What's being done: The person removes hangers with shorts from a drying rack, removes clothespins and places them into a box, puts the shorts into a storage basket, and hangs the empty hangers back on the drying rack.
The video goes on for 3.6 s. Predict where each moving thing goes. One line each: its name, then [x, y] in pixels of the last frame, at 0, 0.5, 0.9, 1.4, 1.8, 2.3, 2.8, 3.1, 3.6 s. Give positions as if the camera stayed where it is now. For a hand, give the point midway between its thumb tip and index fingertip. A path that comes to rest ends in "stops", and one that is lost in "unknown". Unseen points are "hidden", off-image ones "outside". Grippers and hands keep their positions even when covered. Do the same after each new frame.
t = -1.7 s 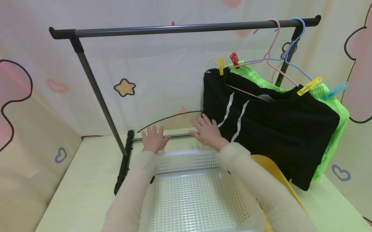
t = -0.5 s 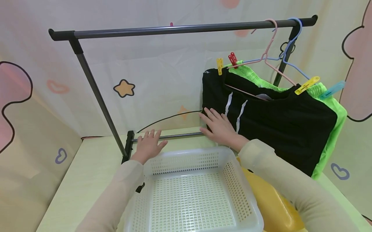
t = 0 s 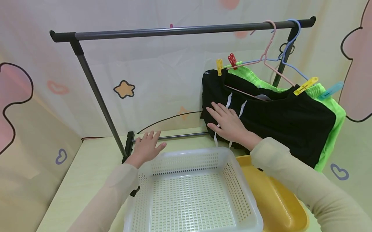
right hand: [208, 117] [216, 111] [224, 105] [236, 94] [246, 86] [258, 72] [267, 62] [270, 59] [267, 65]

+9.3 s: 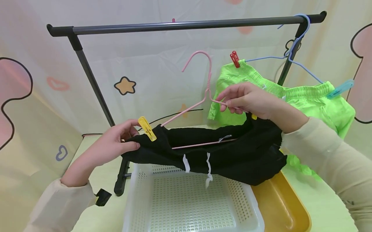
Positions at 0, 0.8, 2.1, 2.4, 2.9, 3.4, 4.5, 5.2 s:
black shorts with white drawstrings: [211, 158] [192, 174] [188, 194] [188, 196] [188, 196] [187, 198] [186, 202] [186, 202]
pink hanger: [208, 97] [192, 113] [188, 141] [187, 143] [186, 143] [185, 145] [182, 151] [180, 152]
yellow clothespin: [255, 117] [235, 134] [226, 157] [225, 159] [224, 159] [224, 159] [223, 165] [222, 165]
yellow clothespin: [147, 128] [128, 137] [136, 161] [136, 163] [136, 163] [134, 164] [131, 170] [131, 171]
left hand: [148, 134] [127, 138] [139, 163] [138, 167] [137, 167] [135, 169] [132, 175] [133, 175]
right hand: [219, 103] [205, 121] [200, 146] [199, 148] [200, 148] [209, 143] [222, 157] [223, 156]

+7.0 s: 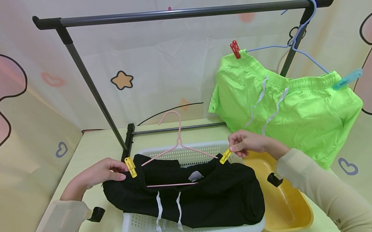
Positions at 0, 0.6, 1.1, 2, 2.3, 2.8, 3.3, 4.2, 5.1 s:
yellow clothespin: [226, 156] [231, 153] [233, 152] [235, 149] [239, 143] [253, 144] [257, 151] [253, 164] [251, 166]
right hand: [232, 148] [238, 146] [239, 146] [241, 144] [246, 140] [258, 140] [259, 144] [251, 157] [248, 160]

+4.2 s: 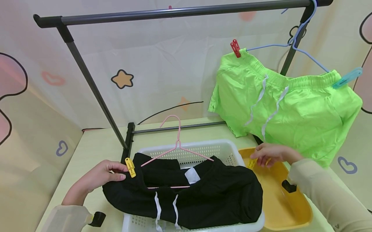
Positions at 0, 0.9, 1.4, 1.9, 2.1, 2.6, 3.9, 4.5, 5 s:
right hand: [251, 156] [248, 159] [248, 160] [248, 160] [248, 160] [249, 159] [248, 148] [240, 141] [232, 139]

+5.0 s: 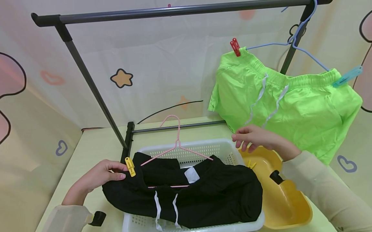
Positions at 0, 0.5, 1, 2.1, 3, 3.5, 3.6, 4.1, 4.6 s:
right hand: [232, 138] [222, 138] [214, 139] [197, 139] [181, 141] [172, 142] [169, 143] [155, 144] [147, 144]

